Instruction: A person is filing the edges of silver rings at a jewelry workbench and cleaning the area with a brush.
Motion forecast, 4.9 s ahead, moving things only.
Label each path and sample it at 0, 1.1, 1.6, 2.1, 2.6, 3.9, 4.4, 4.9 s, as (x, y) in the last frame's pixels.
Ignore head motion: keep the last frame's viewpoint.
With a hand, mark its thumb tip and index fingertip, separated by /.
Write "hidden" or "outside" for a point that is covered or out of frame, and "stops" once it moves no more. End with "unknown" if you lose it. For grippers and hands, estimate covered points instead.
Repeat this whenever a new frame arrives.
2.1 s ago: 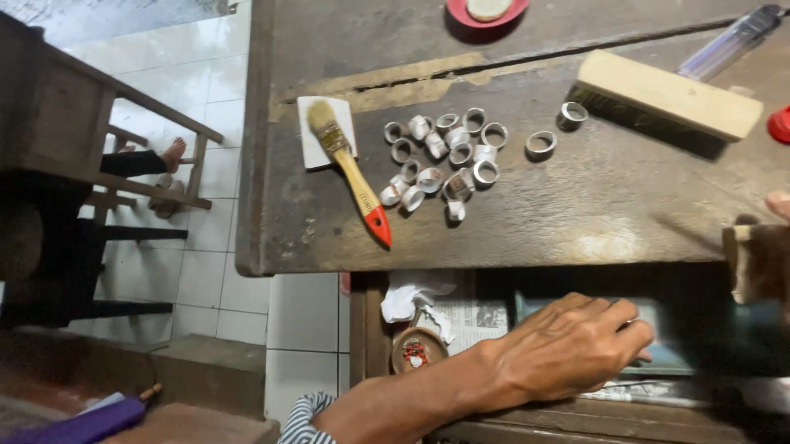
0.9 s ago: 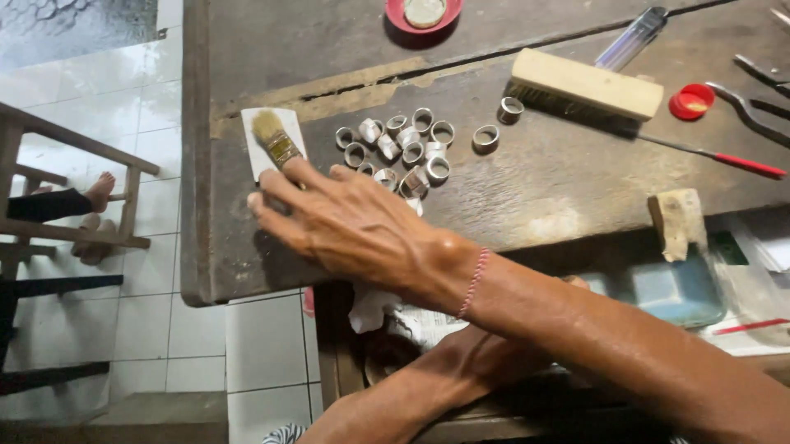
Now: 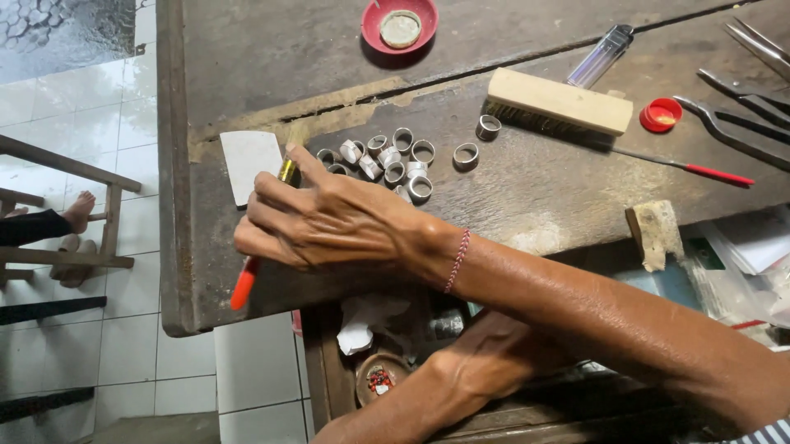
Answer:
paintbrush with red-tipped wooden handle: (270, 216) (625, 228) (625, 231) (660, 248) (669, 262) (543, 347) (658, 254) (696, 288)
left hand: (581, 202)/(580, 211) (555, 324)/(557, 335) (556, 343)/(562, 347) (552, 359)/(559, 370) (552, 358)/(551, 364) (612, 286)/(615, 265) (551, 324)/(535, 328) (561, 330)/(537, 332)
right hand: (285, 216)/(281, 213) (581, 247)/(564, 230) (571, 226)/(587, 238) (621, 240)/(591, 243) (647, 258)/(618, 243) (571, 300)/(534, 281) (628, 251)/(625, 226) (664, 268)/(646, 246)

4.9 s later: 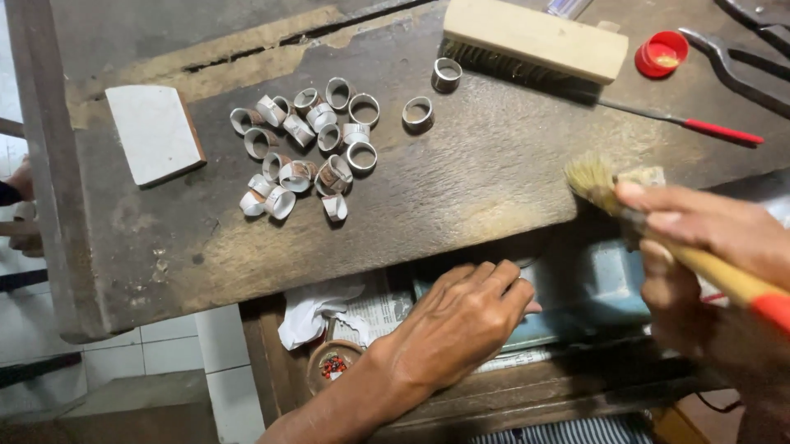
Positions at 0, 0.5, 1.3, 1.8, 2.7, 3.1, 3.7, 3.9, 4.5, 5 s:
paintbrush with red-tipped wooden handle: (691, 257) (675, 305) (654, 185) (621, 113) (609, 42) (614, 25) (604, 37) (599, 147) (617, 229) (632, 251)
wooden block scrub brush: (535, 41) (535, 41) (535, 41) (519, 7) outside outside outside stops
translucent purple lighter: (567, 7) (567, 7) (567, 7) outside outside hidden hidden hidden hidden hidden
left hand: (538, 305)/(512, 306) (537, 307)/(511, 305) (528, 300)/(515, 304) (528, 301)/(519, 300) (530, 302)/(517, 304) (527, 304)/(516, 306) (522, 298)/(512, 306) (509, 295)/(512, 304) stops
right hand: (659, 238)/(640, 211) (641, 284)/(646, 261) (603, 171)/(595, 144) (572, 114)/(561, 87) (555, 52)/(554, 26) (571, 45)/(579, 14) (555, 68)/(564, 34) (560, 160)/(550, 141) (567, 244)/(548, 223) (598, 258)/(578, 241)

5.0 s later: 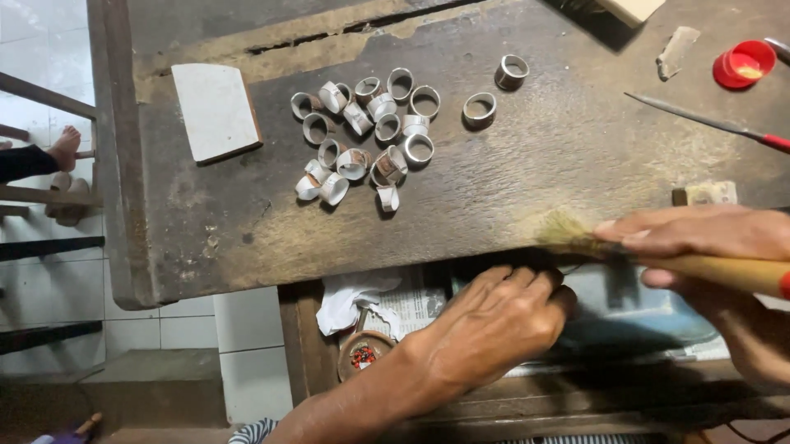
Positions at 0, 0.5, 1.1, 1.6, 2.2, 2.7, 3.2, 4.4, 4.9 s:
paintbrush with red-tipped wooden handle: (685, 264) (730, 294) outside outside outside outside outside outside outside
left hand: (538, 307)/(543, 317) (548, 306)/(541, 308) (575, 309)/(550, 312) (576, 315)/(551, 310) (574, 315)/(549, 314) stops
right hand: (648, 269)/(625, 250) (692, 278)/(662, 255) (749, 291)/(743, 257) outside outside unknown

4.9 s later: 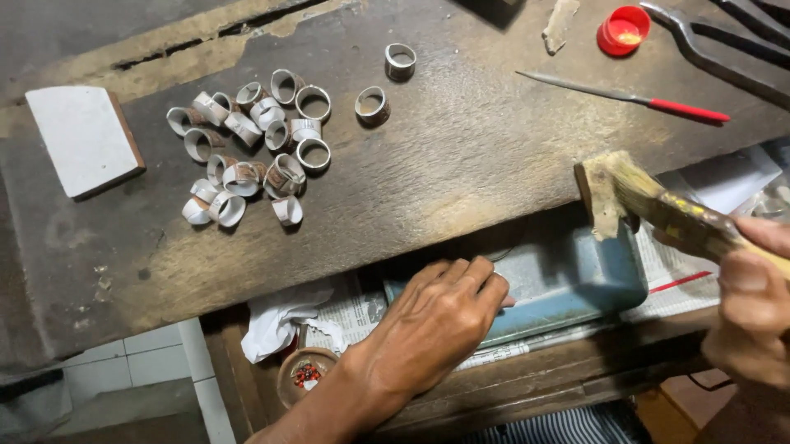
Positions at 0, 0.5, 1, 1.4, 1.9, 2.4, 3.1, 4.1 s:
paintbrush with red-tipped wooden handle: (741, 247) (737, 137) (678, 203) (689, 215) (656, 220) (556, 277) (621, 291) (557, 332)
left hand: (512, 298)/(488, 301) (509, 297)/(487, 301) (502, 291)/(486, 300) (507, 291)/(487, 300) (504, 290)/(486, 296) (477, 292)/(492, 276) (493, 290)/(493, 299) (487, 296)/(496, 294)
right hand: (738, 219)/(773, 262) (724, 177)/(725, 110) (645, 194)/(642, 157) (669, 214)/(668, 182) (620, 214)/(622, 176) (501, 268)/(494, 232) (558, 244)/(573, 281) (554, 363)/(520, 273)

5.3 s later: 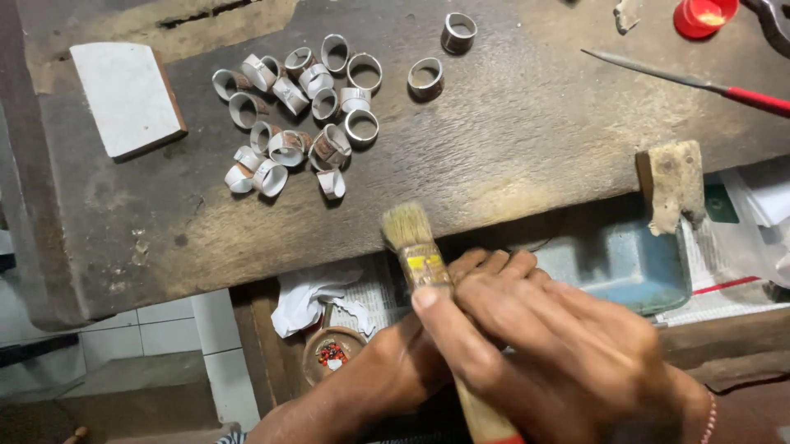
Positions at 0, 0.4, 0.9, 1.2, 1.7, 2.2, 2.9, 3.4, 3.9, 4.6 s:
paintbrush with red-tipped wooden handle: (463, 364) (720, 275) (728, 250) (705, 212) (700, 266) (675, 315) (695, 289) (714, 328) (692, 326) (700, 362)
wide silver ring: hidden hidden hidden hidden hidden hidden (565, 263) (566, 269) (560, 273) (552, 279)
left hand: (507, 327)/(537, 283) (535, 293)/(532, 298) (531, 291)/(527, 298) (532, 288)/(527, 299) (536, 284)/(533, 296) (558, 282)/(539, 289) (572, 288)/(570, 280) (571, 294)/(571, 286) (563, 300)/(565, 291) (561, 300)/(560, 290)
right hand: (460, 351)/(431, 299) (633, 268)/(627, 234) (719, 247)/(712, 204) (677, 207)/(682, 166) (692, 265)/(684, 209) (643, 304)/(646, 264) (658, 292)/(631, 253) (699, 302)/(669, 324) (725, 254)/(715, 280) (694, 336)/(663, 335)

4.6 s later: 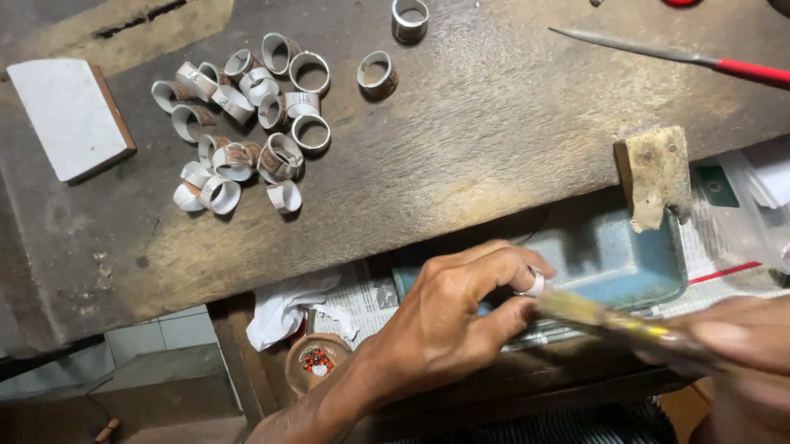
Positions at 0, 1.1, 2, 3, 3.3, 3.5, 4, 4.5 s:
paintbrush with red-tipped wooden handle: (704, 353) (741, 348) (675, 340) (693, 319) (683, 356) (730, 314) (730, 320) (708, 329)
wide silver ring: (531, 282) (536, 280) (536, 250) (543, 270) (552, 285) (560, 296) (544, 276) hidden
left hand: (540, 305)/(539, 295) (553, 306)/(549, 309) (522, 251)/(562, 269) (547, 296)/(569, 284) (541, 300)/(553, 306) (566, 312)/(565, 315) (549, 302)/(550, 295) (544, 305)/(542, 305)
right hand: (698, 326)/(665, 324) (744, 337)/(709, 335) (637, 313)/(678, 344) (671, 300)/(664, 291) (652, 315)/(719, 378) (712, 296)/(704, 310) (744, 306)/(692, 303) (687, 315)/(649, 335)

